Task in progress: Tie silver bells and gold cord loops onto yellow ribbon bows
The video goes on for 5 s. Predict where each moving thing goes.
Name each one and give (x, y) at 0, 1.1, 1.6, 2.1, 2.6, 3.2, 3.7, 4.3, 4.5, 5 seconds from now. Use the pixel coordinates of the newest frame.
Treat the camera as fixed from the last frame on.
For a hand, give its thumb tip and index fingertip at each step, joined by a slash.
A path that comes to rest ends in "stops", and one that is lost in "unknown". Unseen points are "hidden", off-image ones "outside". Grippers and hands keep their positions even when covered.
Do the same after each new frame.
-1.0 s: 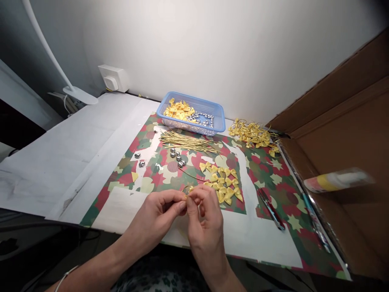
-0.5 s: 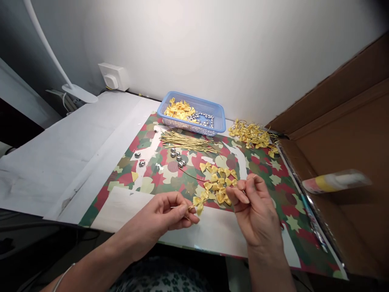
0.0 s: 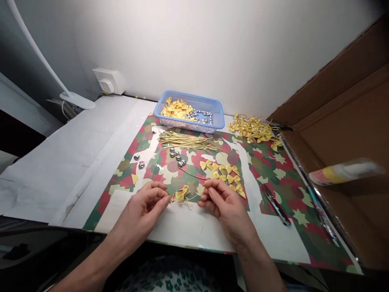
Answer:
yellow ribbon bow with bell and gold loop: (179, 196) (195, 196) (187, 211) (189, 209) (187, 206) (178, 212) (180, 226) (177, 225) (178, 226) (179, 228)
needle with thin yellow thread: (194, 197) (170, 192) (166, 215) hidden hidden hidden (203, 217) (212, 214) (214, 213) (221, 210)
left hand: (174, 193)/(169, 208) (146, 190)/(149, 182) (154, 215)/(153, 213) (175, 211)/(179, 199) (169, 205)/(169, 217) (176, 207)/(176, 227) (187, 225)/(169, 247) (181, 222)/(165, 244) (183, 223)/(172, 245) (186, 227)/(174, 254)
right hand: (207, 184)/(205, 185) (232, 180)/(229, 183) (223, 193)/(218, 195) (205, 207)/(197, 202) (198, 211)/(191, 208) (189, 224)/(182, 217) (220, 196)/(204, 196) (217, 186)/(206, 186) (220, 188)/(212, 186) (276, 177)/(273, 172)

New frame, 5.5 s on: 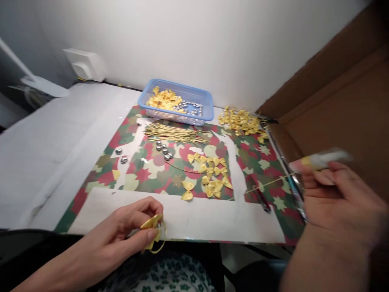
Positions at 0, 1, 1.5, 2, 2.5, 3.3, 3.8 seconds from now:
yellow ribbon bow with bell and gold loop: (153, 229) (176, 200) (179, 204) (180, 206) (186, 204) (178, 194) hidden
red-handled thread snips: (260, 195) (198, 217) (194, 215) (208, 208) (247, 184) (249, 188) (249, 188)
needle with thin yellow thread: (270, 182) hidden hidden (199, 201) (227, 218) (191, 206) (199, 192)
left hand: (160, 223)/(148, 251) (175, 202)/(181, 218) (181, 207)/(192, 220) (182, 207)/(188, 225) (188, 202)/(188, 195) (176, 193)/(182, 197) (182, 203)/(198, 186)
right hand: (341, 173)/(341, 172) (203, 223)/(190, 219) (199, 219)/(190, 214) (216, 211)/(203, 206) (259, 185)/(255, 177) (200, 209)/(197, 216) (197, 199)/(191, 214)

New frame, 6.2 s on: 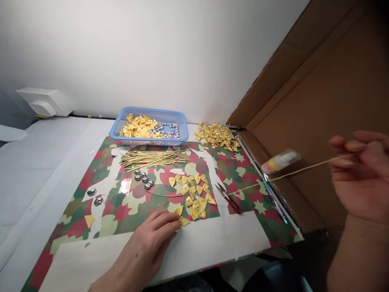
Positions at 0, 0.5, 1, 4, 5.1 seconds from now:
needle with thin yellow thread: (283, 176) (252, 205) (212, 243) (210, 225) (219, 227)
left hand: (173, 227)/(188, 223) outside/(261, 257) unknown

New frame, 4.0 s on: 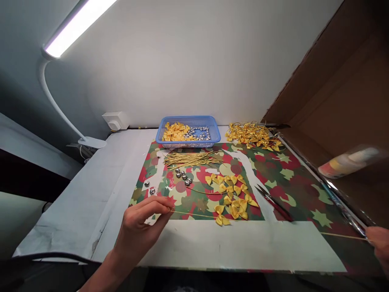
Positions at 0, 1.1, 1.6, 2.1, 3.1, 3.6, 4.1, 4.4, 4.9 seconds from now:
yellow ribbon bow: (221, 215) (221, 215) (221, 215) (221, 215) (226, 267) (221, 251) (221, 242) (214, 228) (214, 228)
needle with thin yellow thread: (255, 222) (266, 224) (263, 235) hidden hidden hidden (274, 231) (270, 232) hidden
left hand: (170, 209)/(170, 218) (174, 227)/(158, 229) (176, 252)/(168, 247) (211, 222)/(216, 221) (215, 239)/(221, 239) (223, 250)/(224, 249) (227, 256)/(215, 224) (219, 230)/(216, 237) (214, 232)/(217, 237)

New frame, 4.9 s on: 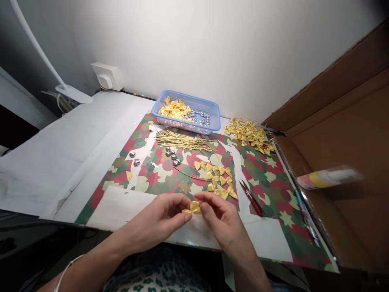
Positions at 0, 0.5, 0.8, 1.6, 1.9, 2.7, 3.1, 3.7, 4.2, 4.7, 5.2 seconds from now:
yellow ribbon bow: (193, 209) (192, 206) (194, 207) (198, 220) (197, 223) (196, 229) (196, 228) (198, 231) stops
left hand: (194, 212)/(195, 218) (190, 200)/(191, 198) (191, 204)/(188, 205) (194, 211)/(196, 214) (194, 214)/(195, 217) (195, 215)/(196, 225) (194, 215)/(195, 224) (197, 217)/(198, 225) (196, 219)/(198, 226) (196, 222)/(201, 227) (195, 224)/(198, 229)
right hand: (200, 201)/(194, 201) (200, 201)/(194, 213) (205, 203)/(202, 198) (204, 215)/(193, 217) (202, 216)/(193, 220) (203, 220)/(191, 218) (201, 220)/(190, 218) (199, 221)/(191, 223) stops

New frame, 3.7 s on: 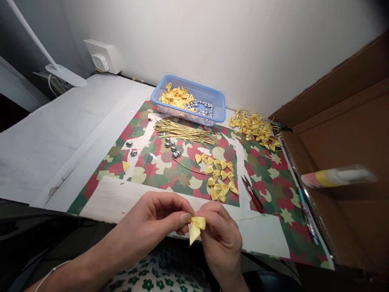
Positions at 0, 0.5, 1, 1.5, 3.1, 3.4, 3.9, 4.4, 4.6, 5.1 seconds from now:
yellow ribbon bow: (196, 227) (192, 229) (194, 231) (192, 231) (181, 191) (187, 208) (188, 192) (188, 188) (184, 187) (193, 189)
silver bell: (175, 155) (175, 155) (175, 155) (175, 155) (175, 155) (175, 155) (175, 155) (175, 155) (175, 155) (180, 164)
needle with thin yellow thread: (249, 218) (248, 218) (249, 219) (248, 219) (211, 215) (198, 211) (179, 204) (174, 207) (173, 207) (177, 208)
left hand: (196, 213)/(196, 221) (194, 215)/(196, 223) (194, 219)/(199, 224) (193, 220)/(196, 225) (171, 185)/(173, 181) (182, 202)/(183, 206) (139, 153)/(145, 150) (137, 152)/(143, 150) (162, 153)/(167, 152) (178, 155)/(176, 153)

